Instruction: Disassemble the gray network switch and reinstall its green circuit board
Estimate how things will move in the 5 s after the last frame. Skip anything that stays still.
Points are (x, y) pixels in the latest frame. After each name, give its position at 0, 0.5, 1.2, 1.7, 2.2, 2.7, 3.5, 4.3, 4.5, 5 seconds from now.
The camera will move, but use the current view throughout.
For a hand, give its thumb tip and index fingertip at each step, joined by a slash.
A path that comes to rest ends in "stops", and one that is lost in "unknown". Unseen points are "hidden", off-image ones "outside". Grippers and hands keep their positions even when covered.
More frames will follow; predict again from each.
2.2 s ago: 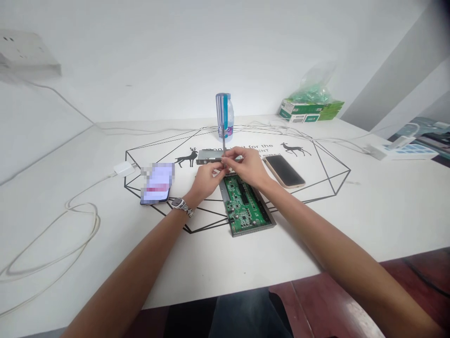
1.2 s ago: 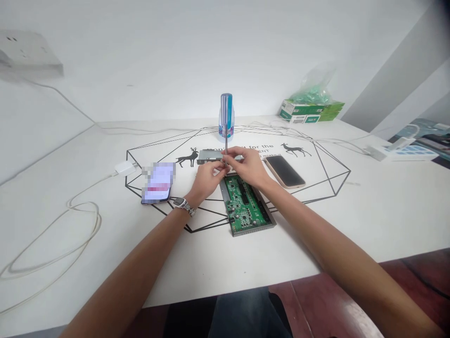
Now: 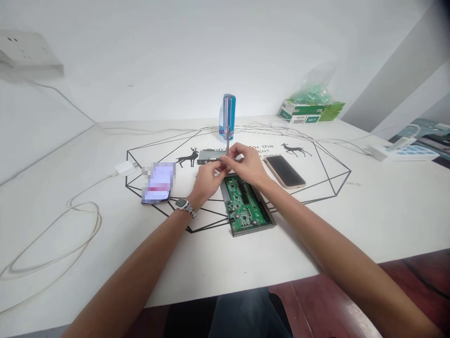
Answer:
blue-handled screwdriver: (229, 133) (226, 134) (231, 132) (230, 133) (230, 133) (244, 134) (296, 138) (269, 146) (266, 150) (241, 167)
gray switch base with green circuit board: (247, 204) (247, 204) (247, 203) (247, 202) (247, 202) (244, 206) (246, 211) (231, 212) stops
left hand: (231, 167)/(229, 172) (229, 168)/(231, 172) (229, 168)/(233, 170) (229, 168)/(232, 172) (229, 169)/(232, 173) (228, 178)/(229, 174) (268, 215)/(250, 197) (216, 188)/(208, 175) (197, 168)/(196, 174) (190, 178)/(191, 178)
right hand: (222, 158)/(227, 160) (222, 154)/(223, 155) (223, 133)/(231, 134) (221, 137)/(227, 146) (220, 137)/(224, 147) (234, 132)/(234, 141) (300, 120)/(295, 134) (268, 140)/(267, 143) (263, 143)/(262, 147) (231, 159)/(231, 166)

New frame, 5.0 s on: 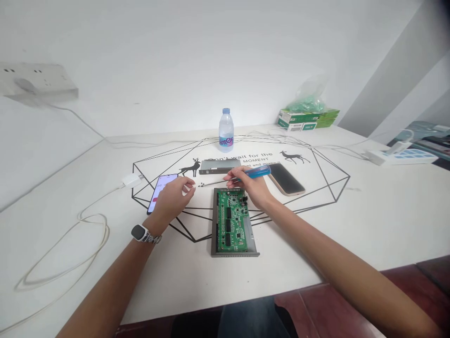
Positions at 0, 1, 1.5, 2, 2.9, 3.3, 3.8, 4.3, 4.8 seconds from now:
blue-handled screwdriver: (240, 177) (247, 177) (249, 177) (251, 175) (252, 177) (253, 178) (254, 179) (252, 176) (255, 152)
left hand: (193, 188)/(194, 187) (198, 193)/(199, 191) (199, 193)/(199, 197) (200, 194)/(199, 199) (201, 196)/(200, 201) (201, 196)/(201, 202) (202, 198)/(202, 202) (200, 195)/(200, 201) (215, 192)/(211, 201)
right hand: (231, 169)/(231, 175) (241, 169)/(240, 176) (243, 169)/(243, 175) (243, 164)/(247, 175) (244, 169)/(247, 174) (245, 176)/(243, 173) (243, 181)/(241, 174) (238, 176)/(242, 171) (242, 168)/(238, 158)

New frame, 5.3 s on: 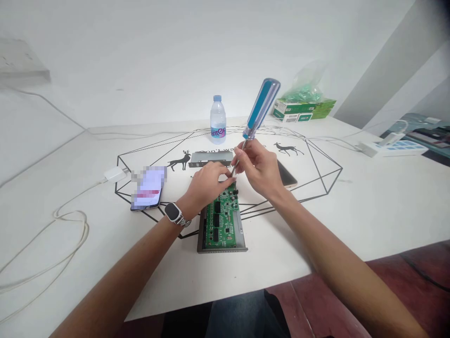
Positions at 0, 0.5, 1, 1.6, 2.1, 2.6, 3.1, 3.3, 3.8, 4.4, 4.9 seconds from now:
blue-handled screwdriver: (250, 131) (236, 139) (236, 140) (233, 139) (232, 138) (232, 138) (232, 138) (232, 137) (232, 138) (229, 135) (232, 134)
left hand: (234, 179)/(230, 181) (232, 176)/(233, 178) (231, 177)/(232, 178) (231, 177)/(231, 178) (234, 174)/(232, 174) (234, 174)/(232, 173) (233, 173)/(235, 175) (234, 172)/(233, 173) (233, 183)/(230, 172) (225, 178)/(225, 181) (235, 178)/(231, 177)
right hand: (236, 150)/(235, 155) (229, 157)/(231, 163) (228, 157)/(231, 163) (228, 161)/(227, 161) (228, 162)/(232, 166) (230, 162)/(230, 164) (230, 162)/(230, 165) (229, 162)/(231, 165) (230, 161)/(230, 164) (223, 157)/(230, 162) (222, 156)/(237, 160)

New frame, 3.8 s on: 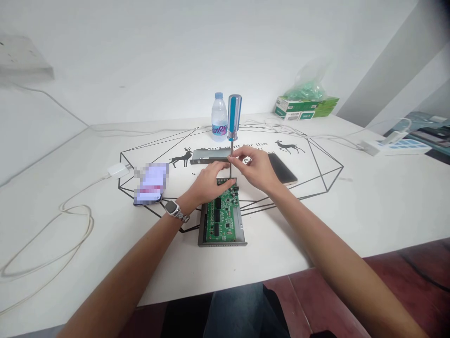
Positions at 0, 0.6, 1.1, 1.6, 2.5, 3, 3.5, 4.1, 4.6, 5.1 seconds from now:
left hand: (234, 180)/(231, 170) (226, 176)/(225, 179) (236, 175)/(232, 175) (239, 167)/(228, 172) (233, 168)/(233, 170) (233, 168)/(230, 171) (234, 169)/(232, 169) (233, 169)/(232, 169) (233, 168)/(235, 173) (234, 170)/(236, 173)
right hand: (231, 159)/(231, 161) (224, 155)/(231, 159) (223, 154)/(237, 158) (226, 157)/(224, 157) (226, 158)/(228, 157) (226, 155)/(233, 157) (227, 156)/(234, 158) (226, 156)/(231, 160) (225, 155)/(232, 159) (229, 134)/(221, 132)

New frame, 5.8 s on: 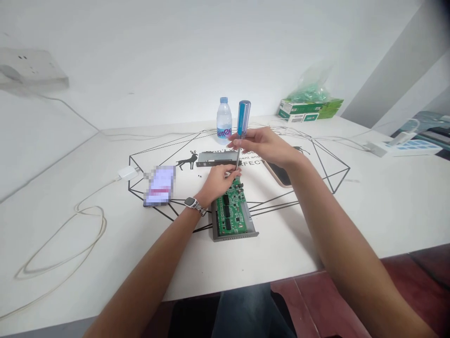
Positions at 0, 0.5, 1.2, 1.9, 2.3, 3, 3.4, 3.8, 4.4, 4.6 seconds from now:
blue-handled screwdriver: (240, 137) (239, 137) (239, 140) (250, 136) (237, 154) (246, 154) stops
left hand: (238, 172)/(242, 176) (239, 170)/(242, 174) (239, 172)/(240, 173) (198, 177)/(200, 174) (196, 179)/(198, 175) (207, 176)/(206, 179) (210, 182)/(210, 185) (210, 183)/(208, 186) stops
right hand: (231, 143)/(231, 145) (232, 136)/(227, 140) (230, 137)/(237, 151) (243, 129)/(242, 137) (231, 149)/(233, 153) (245, 150)/(245, 152) (236, 156)/(237, 158) stops

